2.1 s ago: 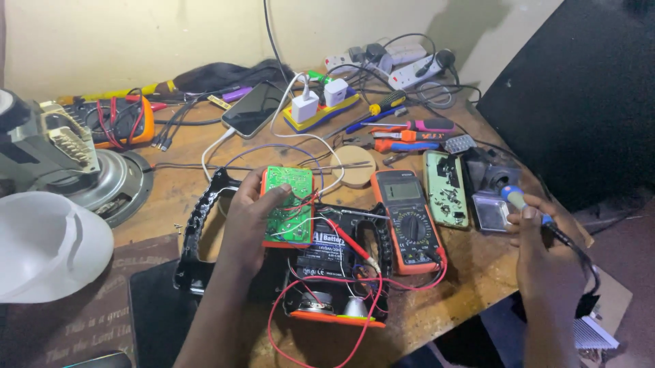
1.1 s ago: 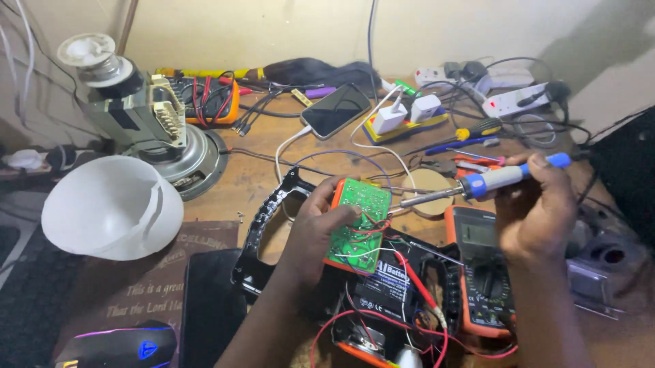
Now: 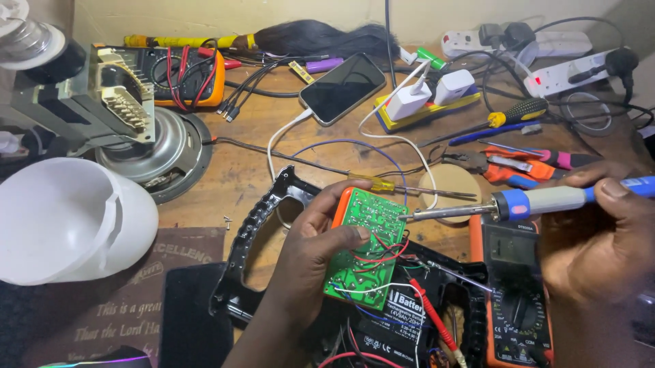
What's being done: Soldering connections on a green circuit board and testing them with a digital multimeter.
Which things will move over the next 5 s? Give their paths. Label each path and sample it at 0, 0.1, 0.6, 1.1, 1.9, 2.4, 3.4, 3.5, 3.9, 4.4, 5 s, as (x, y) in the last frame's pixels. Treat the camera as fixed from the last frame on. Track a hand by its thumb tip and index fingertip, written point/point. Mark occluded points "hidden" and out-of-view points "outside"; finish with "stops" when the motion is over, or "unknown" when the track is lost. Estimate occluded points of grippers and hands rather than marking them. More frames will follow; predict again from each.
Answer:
blue and grey soldering iron: (530, 202) (531, 203) (526, 203) (517, 198) (522, 200) (533, 197) (520, 199) (521, 199) (524, 199) (506, 198) (507, 198)
right hand: (603, 188)/(584, 189) (601, 191)/(587, 190) (587, 181)/(579, 193) (561, 166)/(568, 193) (573, 174)/(572, 189) (594, 174)/(590, 183) (569, 176)/(572, 178) (569, 176)/(572, 180) (579, 178)/(582, 181) (570, 178)/(552, 188) (570, 177)/(560, 188)

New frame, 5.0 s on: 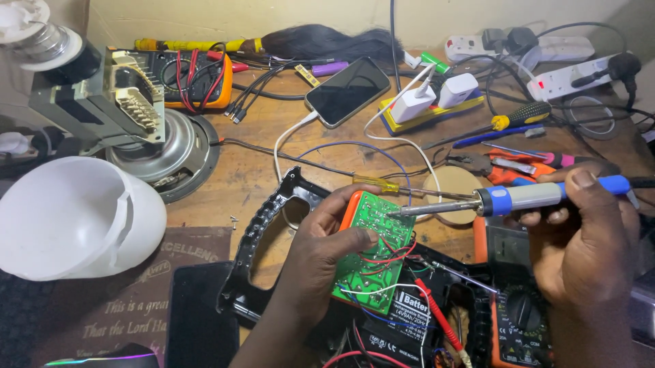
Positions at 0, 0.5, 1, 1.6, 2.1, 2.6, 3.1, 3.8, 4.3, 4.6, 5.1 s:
blue and grey soldering iron: (512, 198) (510, 203) (512, 205) (512, 202) (513, 200) (514, 197) (509, 199) (508, 200) (554, 201) (559, 202) (550, 207)
green circuit board in orange housing: (372, 252) (373, 253) (373, 255) (373, 255) (374, 254) (373, 255) (373, 252) (372, 254) (379, 266) (416, 321) (415, 314)
left hand: (375, 239)/(379, 195) (375, 240)/(379, 194) (373, 240)/(382, 195) (374, 241)/(380, 197) (368, 224)/(380, 200) (357, 209)/(377, 197) (359, 209)/(378, 197) (360, 210)/(379, 199) (368, 230)/(370, 213) (390, 299)/(362, 280) (50, 47)/outside
right hand: (574, 177)/(565, 188) (571, 176)/(558, 195) (574, 181)/(568, 199) (572, 181)/(565, 193) (573, 181)/(547, 184) (561, 176)/(545, 182) (571, 176)/(539, 187) (577, 176)/(545, 194) (610, 172)/(590, 188) (617, 172)/(597, 191) (614, 173)/(607, 194)

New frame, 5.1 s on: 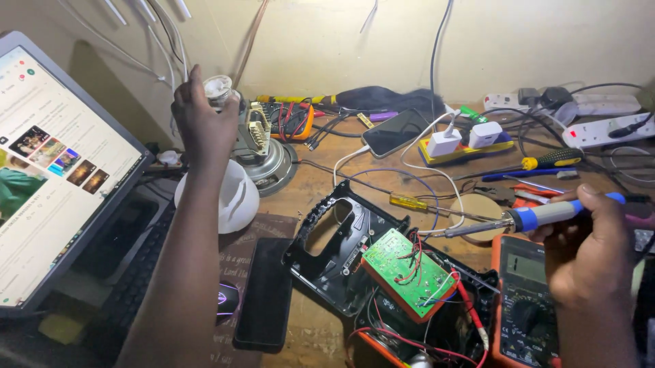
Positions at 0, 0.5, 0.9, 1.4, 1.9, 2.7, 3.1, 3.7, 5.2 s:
blue and grey soldering iron: (536, 217) (537, 207) (519, 174) (458, 181) (458, 185) (463, 185) (463, 189) (465, 184) (477, 173)
white spool of solder wire: (219, 93) (257, 102) (400, 188) (421, 214) (425, 220) (430, 220) (428, 225) (424, 231) (431, 213)
left hand: (230, 99)/(196, 67) (266, 107)/(252, 82) (397, 192)/(407, 169) (437, 228)/(431, 198) (435, 236)/(426, 208) (443, 241)/(431, 226) (438, 244)/(428, 231) (422, 216)/(437, 223) (429, 235)/(427, 194)
right hand: (584, 191)/(580, 208) (584, 186)/(580, 201) (577, 194)/(564, 185) (445, 231)/(454, 222) (454, 231)/(460, 223) (452, 225)/(468, 217) (459, 239)/(468, 235) (459, 227)/(471, 222) (456, 235)/(482, 214)

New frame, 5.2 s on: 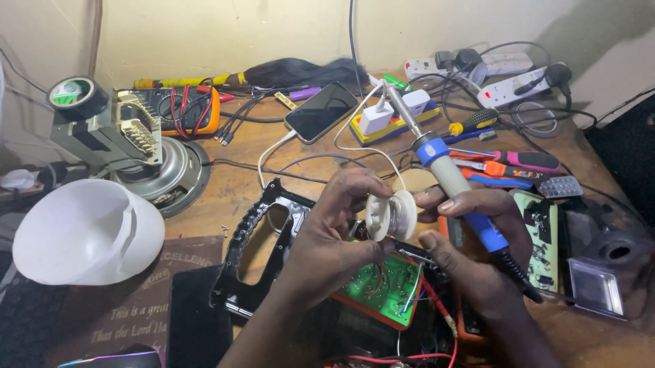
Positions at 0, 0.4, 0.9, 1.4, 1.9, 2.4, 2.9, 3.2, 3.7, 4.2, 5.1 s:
blue and grey soldering iron: (438, 160) (438, 157) (448, 160) (442, 160) (432, 166) (415, 172) (398, 174) (409, 176) (424, 166) (429, 172) (402, 190)
white spool of solder wire: (391, 216) (397, 219) (402, 220) (399, 237) (405, 235) (392, 238) (389, 246) (395, 240) (397, 236) (378, 230) (329, 252)
left hand: (395, 246)/(387, 197) (404, 243)/(401, 202) (399, 245)/(395, 201) (404, 245)/(392, 211) (379, 233)/(398, 211) (386, 224)/(387, 223) (376, 214)/(377, 218) (355, 193)/(356, 191) (412, 258)/(415, 193) (380, 259)/(400, 208) (378, 256)/(376, 245)
right hand: (424, 238)/(451, 210) (418, 238)/(449, 205) (437, 226)/(460, 213) (429, 225)/(453, 206) (424, 223)/(443, 208) (412, 241)/(425, 214) (381, 269)/(402, 225) (383, 281)/(411, 240) (412, 248)/(440, 218) (429, 230)/(453, 220) (403, 241)/(419, 238)

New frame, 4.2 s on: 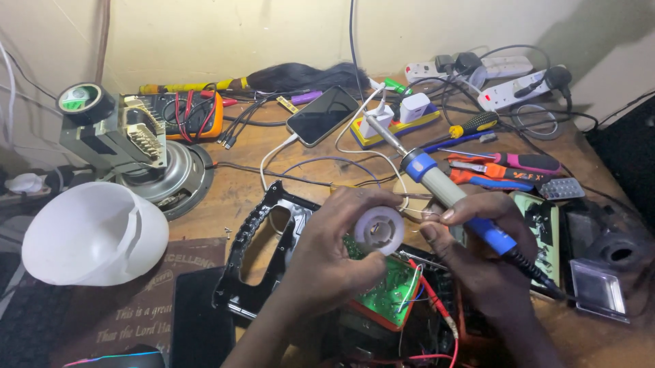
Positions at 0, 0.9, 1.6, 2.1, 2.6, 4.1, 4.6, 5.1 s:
blue and grey soldering iron: (428, 174) (401, 192) (395, 197) (405, 197) (489, 185) (429, 209) stops
white spool of solder wire: (378, 231) (330, 252) hidden hidden (279, 263) (297, 277) stops
left hand: (380, 259)/(399, 209) (377, 256)/(376, 245) (348, 263)/(362, 242) (321, 241)/(316, 250) (311, 238)/(311, 238) (314, 256)/(312, 255) stops
right hand: (428, 231)/(452, 220) (402, 242)/(419, 239) (413, 250)/(422, 242) (433, 235)/(433, 222) (508, 200)/(512, 189) (446, 200)/(433, 196) (443, 197)/(430, 198) (443, 197)/(431, 202)

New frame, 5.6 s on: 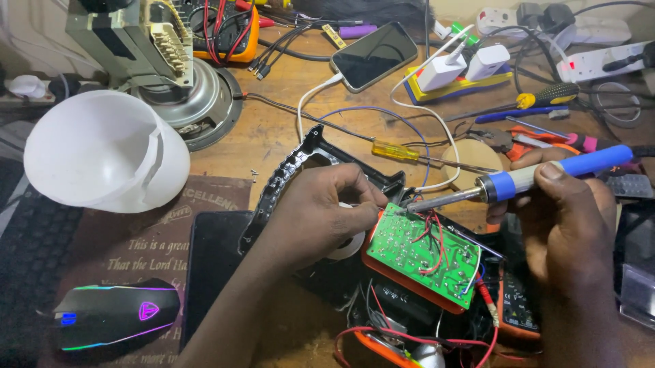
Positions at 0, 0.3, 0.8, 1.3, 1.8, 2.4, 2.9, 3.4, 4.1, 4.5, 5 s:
blue and grey soldering iron: (514, 183) (513, 183) (514, 184) (515, 184) (520, 184) (518, 186) (529, 186) (531, 185) (531, 189) stops
left hand: (373, 216)/(368, 216) (374, 215)/(368, 217) (371, 217)/(371, 217) (370, 215)/(368, 215) (369, 213)/(361, 216) (371, 214)/(365, 215) (375, 210)/(370, 214) (375, 212)/(371, 216) (386, 213)/(380, 218) stops
right hand: (540, 174)/(516, 176) (542, 174)/(516, 175) (543, 175)/(517, 177) (543, 176)/(527, 164) (552, 174)/(529, 172) (550, 177)/(528, 166) (566, 178)/(542, 168) (566, 178)/(548, 169) (566, 180)/(545, 173) stops

